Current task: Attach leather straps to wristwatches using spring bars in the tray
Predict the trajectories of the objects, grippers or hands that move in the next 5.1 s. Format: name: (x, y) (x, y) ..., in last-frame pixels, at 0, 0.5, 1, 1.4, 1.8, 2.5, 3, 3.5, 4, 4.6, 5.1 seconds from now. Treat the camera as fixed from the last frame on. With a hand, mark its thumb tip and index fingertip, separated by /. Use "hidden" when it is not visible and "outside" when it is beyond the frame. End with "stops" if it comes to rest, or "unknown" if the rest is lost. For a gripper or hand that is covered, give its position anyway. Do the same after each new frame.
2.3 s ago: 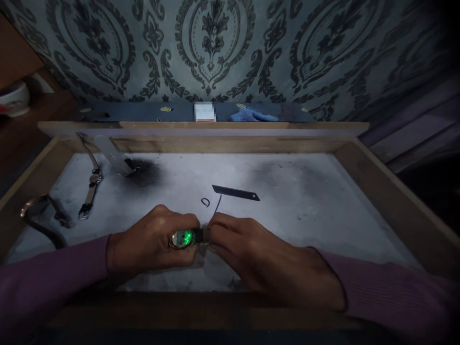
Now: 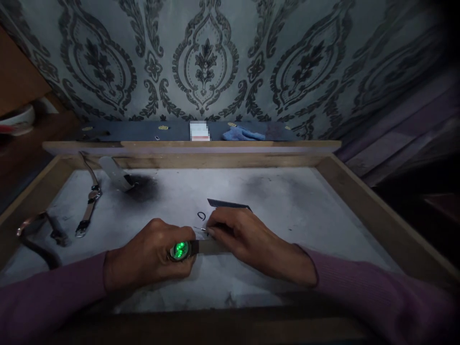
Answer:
thin metal spring bar tool: (203, 230) (205, 245) (208, 266) (206, 277) (204, 290) stops
left hand: (186, 251)/(187, 262) (189, 254)/(189, 262) (193, 258)/(192, 260) (190, 262)/(189, 262) (186, 263)/(187, 263) (184, 261)/(191, 260) (185, 257)/(195, 252) (181, 260)/(186, 251) (184, 262)/(185, 253) (182, 263)/(184, 256) (189, 269)/(182, 258)
right hand: (212, 230)/(210, 238) (198, 250)/(204, 263) (190, 256)/(203, 264) (190, 253)/(204, 265) (191, 254)/(203, 266) (191, 253)/(202, 263) (193, 247)/(206, 260) (194, 247)/(202, 264) (193, 249)/(203, 266) (192, 249)/(202, 266) (201, 265)/(195, 257)

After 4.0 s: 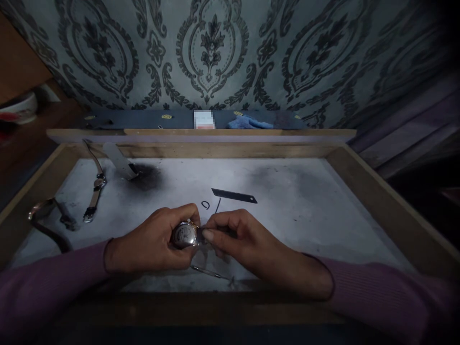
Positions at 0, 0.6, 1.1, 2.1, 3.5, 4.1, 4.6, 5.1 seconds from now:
left hand: (189, 248)/(189, 239) (186, 248)/(189, 242) (194, 254)/(187, 244) (189, 254)/(191, 245) (189, 252)/(192, 245) (197, 258)/(196, 248) (193, 253)/(192, 247) (189, 249)/(193, 245)
right hand: (198, 235)/(208, 252) (197, 235)/(207, 252) (205, 251)/(200, 243) (201, 250)/(201, 247) (201, 251)/(201, 249) (203, 252)/(202, 251) (205, 248)/(201, 246) (205, 248)/(205, 248)

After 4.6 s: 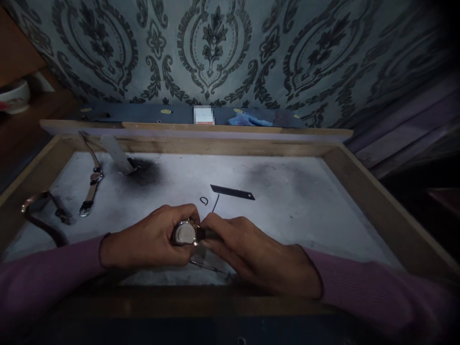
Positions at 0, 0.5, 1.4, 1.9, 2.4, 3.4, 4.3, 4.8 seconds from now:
wristwatch with tan-lined leather strap: (186, 232) (186, 232) (187, 232) (187, 231) (190, 236) (193, 237) (176, 204) (173, 196)
thin metal spring bar tool: (208, 266) (208, 266) (208, 266) (208, 266) (208, 266) (208, 266) (201, 263) (208, 230)
left hand: (191, 248)/(191, 241) (187, 244)/(191, 239) (196, 245)/(193, 238) (193, 244)/(193, 240) (198, 219)/(197, 237) (210, 232)/(207, 249) (189, 193)/(177, 214) (182, 182)/(169, 203)
right hand: (203, 243)/(199, 241) (203, 242)/(204, 242) (205, 241)/(208, 242) (205, 240)/(209, 240) (209, 237)/(203, 225) (209, 237)/(205, 229) (208, 261)/(211, 271) (200, 222)/(200, 218)

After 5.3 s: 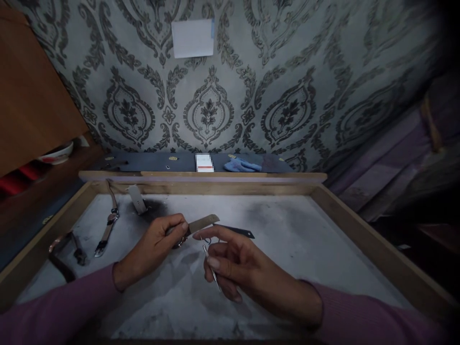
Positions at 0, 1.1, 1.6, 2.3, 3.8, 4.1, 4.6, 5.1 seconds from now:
wristwatch with tan-lined leather strap: (181, 234) (183, 240) (182, 241) (183, 242) (186, 244) (187, 245) (187, 244) (184, 240)
thin metal spring bar tool: (211, 266) (200, 266) (200, 265) (201, 266) (206, 273) (205, 270) stops
left hand: (190, 222)/(180, 242) (193, 227)/(181, 247) (192, 228)/(180, 248) (193, 229)/(181, 250) (196, 234)/(187, 254) (198, 239)/(190, 256) (198, 237)/(192, 254) (198, 231)/(189, 249)
right hand: (205, 258)/(194, 239) (195, 266)/(201, 271) (195, 265)/(201, 271) (193, 266)/(202, 270) (195, 267)/(205, 267) (196, 267)/(205, 268) (197, 265)/(206, 268) (195, 268)/(206, 273)

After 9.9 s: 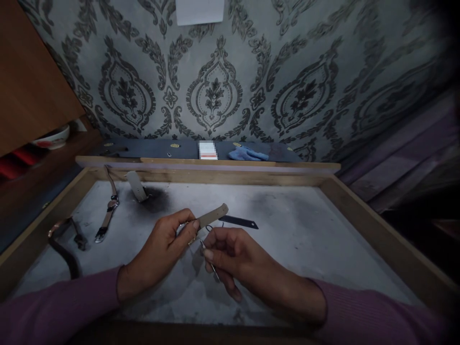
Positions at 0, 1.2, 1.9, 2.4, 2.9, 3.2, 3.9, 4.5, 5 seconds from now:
wristwatch with tan-lined leather strap: (188, 230) (187, 229) (189, 231) (190, 230) (189, 230) (187, 228) (192, 232) (197, 234) (196, 233)
thin metal spring bar tool: (208, 258) (210, 261) (210, 261) (210, 259) (210, 258) (214, 262) (228, 279) stops
left hand: (200, 220)/(193, 240) (199, 220)/(193, 239) (201, 223)/(193, 241) (201, 225)/(195, 242) (202, 225)/(196, 241) (200, 221)/(193, 238) (205, 223)/(196, 241) (205, 228)/(201, 246) (206, 225)/(202, 244)
right hand: (198, 252)/(206, 253) (197, 254)/(207, 252) (197, 254)/(208, 255) (197, 253)/(207, 252) (201, 253)/(208, 254) (203, 254)/(205, 255) (199, 241)/(201, 249) (201, 238)/(204, 251) (207, 224)/(208, 234)

